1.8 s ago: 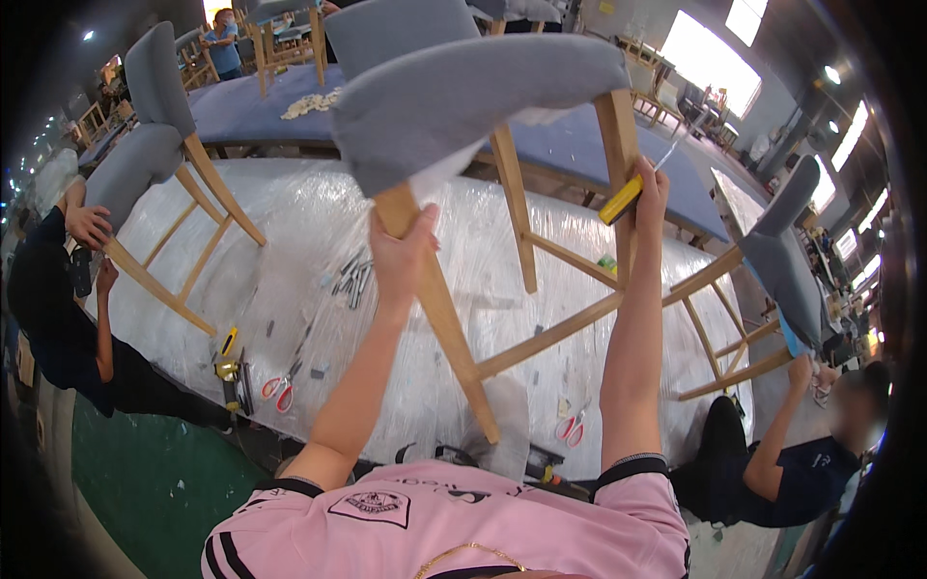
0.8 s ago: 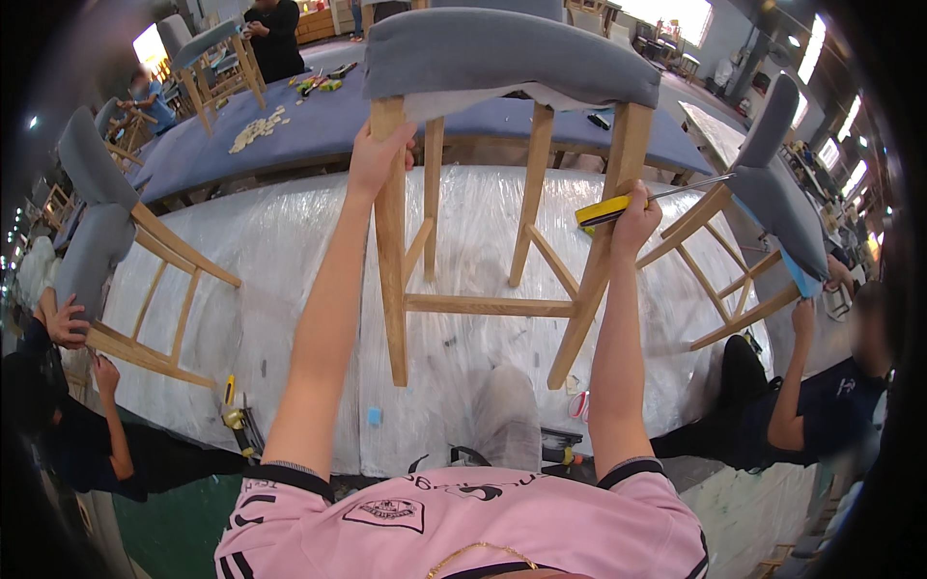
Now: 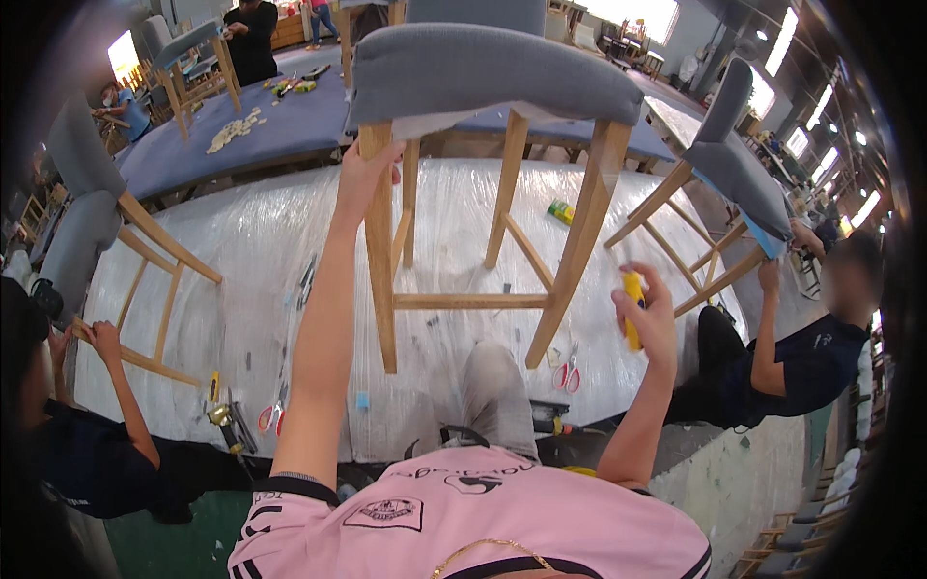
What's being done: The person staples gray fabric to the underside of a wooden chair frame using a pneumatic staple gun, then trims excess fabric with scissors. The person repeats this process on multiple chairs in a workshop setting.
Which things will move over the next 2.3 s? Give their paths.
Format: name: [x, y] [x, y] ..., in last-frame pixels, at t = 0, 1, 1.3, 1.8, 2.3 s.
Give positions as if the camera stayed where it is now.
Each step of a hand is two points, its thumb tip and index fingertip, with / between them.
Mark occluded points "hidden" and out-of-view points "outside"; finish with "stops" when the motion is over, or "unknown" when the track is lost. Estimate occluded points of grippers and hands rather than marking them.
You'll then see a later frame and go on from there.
wooden chair with gray upholstery: [490, 166] [469, 206] [475, 207] [462, 180] [461, 131]
yellow-handled screwdriver: [632, 285] [555, 376] [522, 364] stops
left hand: [401, 146]/[392, 146] [351, 115]/[358, 129] [376, 83]/[371, 94] [356, 74]/[352, 77] [405, 83]/[398, 89]
right hand: [617, 291]/[620, 274] [546, 376]/[547, 381] [527, 361]/[535, 360] [561, 299]/[567, 298] [536, 327]/[541, 327]

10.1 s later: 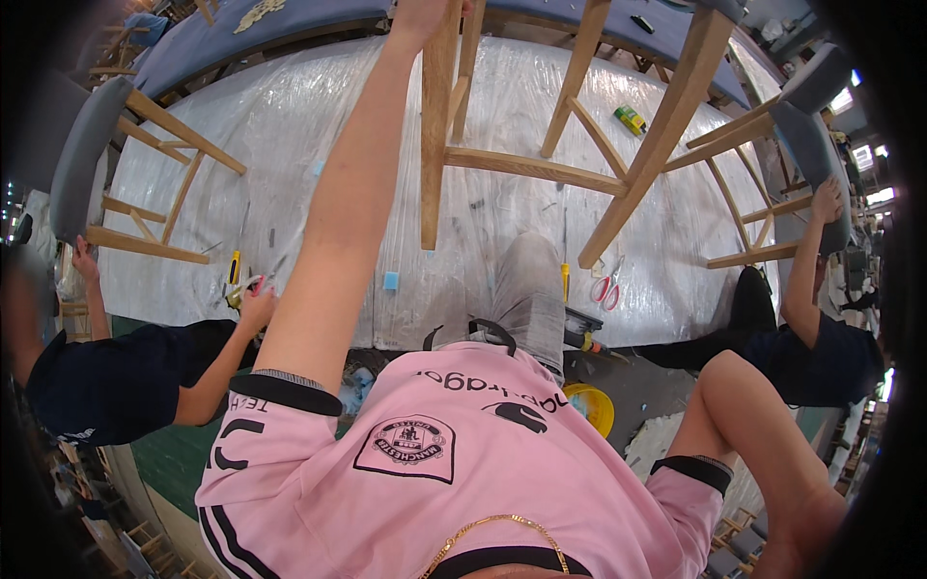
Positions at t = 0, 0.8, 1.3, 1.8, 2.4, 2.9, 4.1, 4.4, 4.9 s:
wooden chair with gray upholstery: [558, 65] [562, 71] [557, 58] [552, 54] [569, 24] [567, 44] [567, 57] stops
yellow-handled screwdriver: [565, 268] [565, 268] [565, 268] [572, 269] [724, 224] [748, 128] [736, 145] [740, 125] [721, 134]
left hand: outside outside outside outside outside outside/[457, 4] [473, 6]/[460, 13] outside/[462, 6] [471, 5]/[461, 11]

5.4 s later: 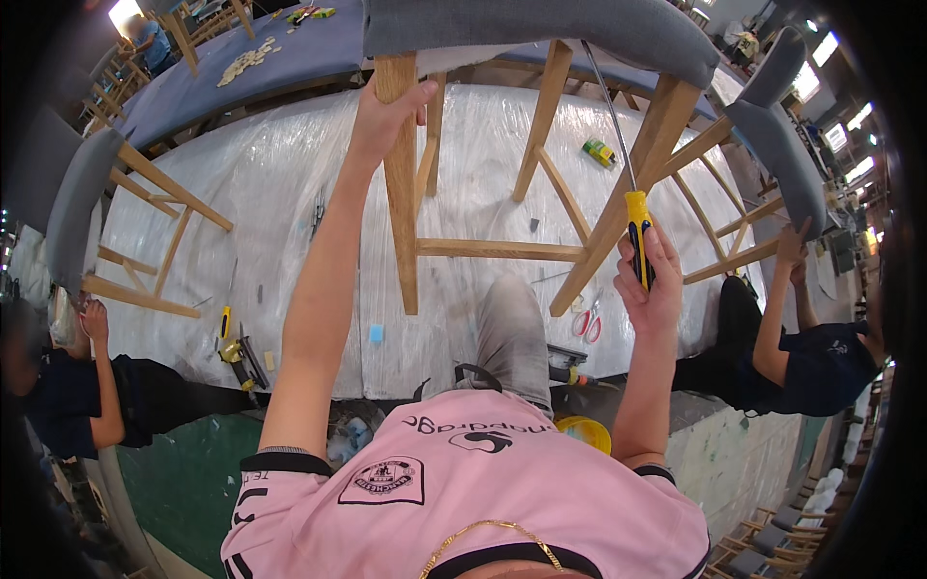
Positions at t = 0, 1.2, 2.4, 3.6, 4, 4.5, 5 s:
wooden chair with gray upholstery: [519, 116] [516, 92] [521, 99] [556, 73] [514, 67] [540, 76] [539, 78]
yellow-handled screwdriver: [636, 198] [706, 80] [673, 317] [583, 303] stops
yellow and black pneumatic staple gun: [563, 368] [563, 368] [563, 368] [547, 365] [568, 354] [687, 274] [725, 260]
left hand: [432, 83]/[421, 87] [439, 66]/[425, 63] [575, 36]/outside [607, 7]/outside outside [641, 43]/[671, 2] [682, 35]/outside
right hand: [655, 232]/[637, 204] [742, 123]/[724, 82] [659, 320]/[661, 321] [538, 363]/[538, 373] [572, 357]/[565, 357] [645, 271]/[675, 272] [668, 230]/[686, 241]

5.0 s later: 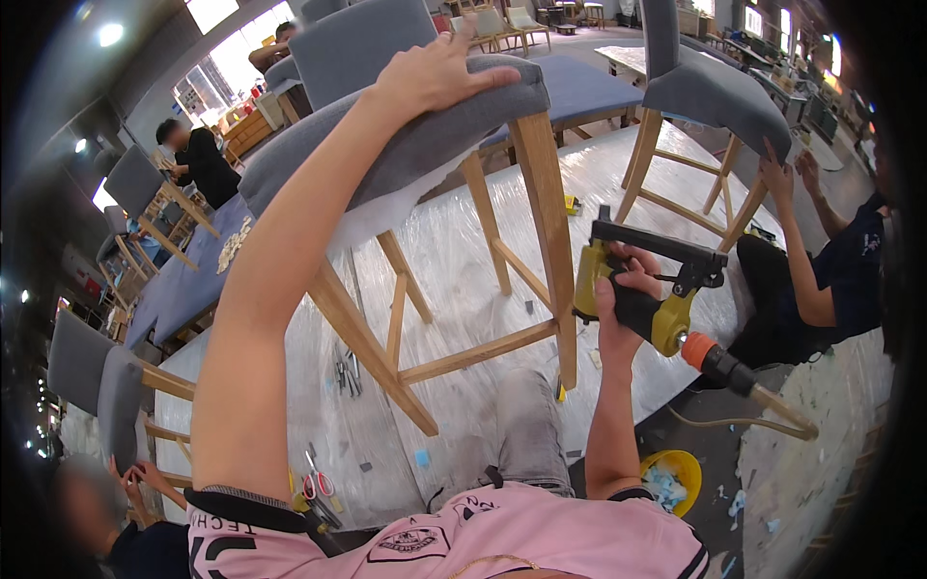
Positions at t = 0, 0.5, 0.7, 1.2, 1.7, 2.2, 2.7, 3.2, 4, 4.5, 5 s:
wooden chair with gray upholstery: [423, 210] [430, 217] [434, 216] [427, 226] [421, 236] [426, 227] [424, 227] [436, 224] [468, 225] [432, 218] [444, 213]
yellow and black pneumatic staple gun: [645, 289] [585, 240] [565, 232] [556, 233] [549, 241] [542, 218] [549, 239] [538, 252] [589, 190] [584, 181] [583, 177]
left hand: [513, 82]/[468, 20] [509, 142]/[517, 71] [499, 150]/[525, 78] [496, 158]/[536, 86] [493, 139]/[540, 86] [487, 96]/[461, 61] [485, 169]/[503, 96] [473, 173]/[513, 102] [536, 95]/[484, 52] [508, 97]/[476, 46] [492, 120]/[511, 57]
right hand: [602, 277]/[622, 279] [536, 236]/[547, 244] [520, 235]/[532, 240] [525, 236]/[540, 229] [524, 238]/[521, 220] [536, 217]/[529, 197] [522, 237]/[525, 216] [520, 249]/[518, 230] [536, 212]/[552, 205] [541, 195]/[554, 189] [536, 190]/[552, 184]

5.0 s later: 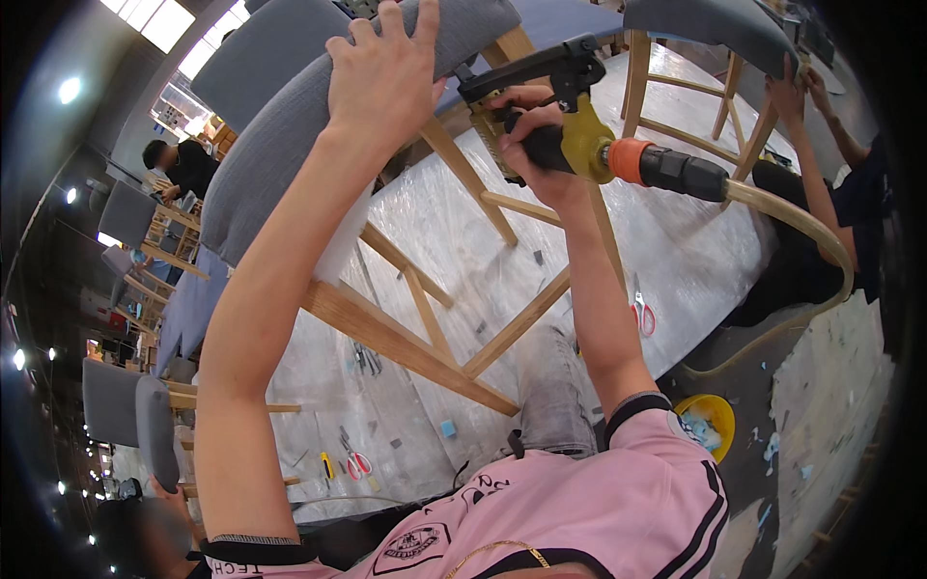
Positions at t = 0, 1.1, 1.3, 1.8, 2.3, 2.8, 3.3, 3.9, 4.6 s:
wooden chair with gray upholstery: [398, 188] [380, 191] [374, 197] [394, 186] [387, 195] [372, 211] [387, 203] [392, 197] [381, 201]
yellow and black pneumatic staple gun: [539, 119] [507, 98] [516, 107] [523, 131] [510, 125] [514, 127] [512, 153] [487, 159] [482, 179]
left hand: [432, 72]/outside [388, 44]/[364, 13] [411, 71]/[373, 17] [419, 94]/[401, 17] [393, 77]/[363, 3] [387, 75]/[349, 32] [397, 111]/[380, 28] [346, 70]/[303, 25] [369, 130]/[375, 62]
right hand: [497, 141]/[512, 132] [470, 128]/[480, 116] [475, 137]/[486, 124] [475, 160]/[488, 150] [463, 156]/[476, 145] [468, 148]/[479, 140] [461, 178]/[472, 170] [440, 188]/[451, 178] [435, 205]/[445, 198]

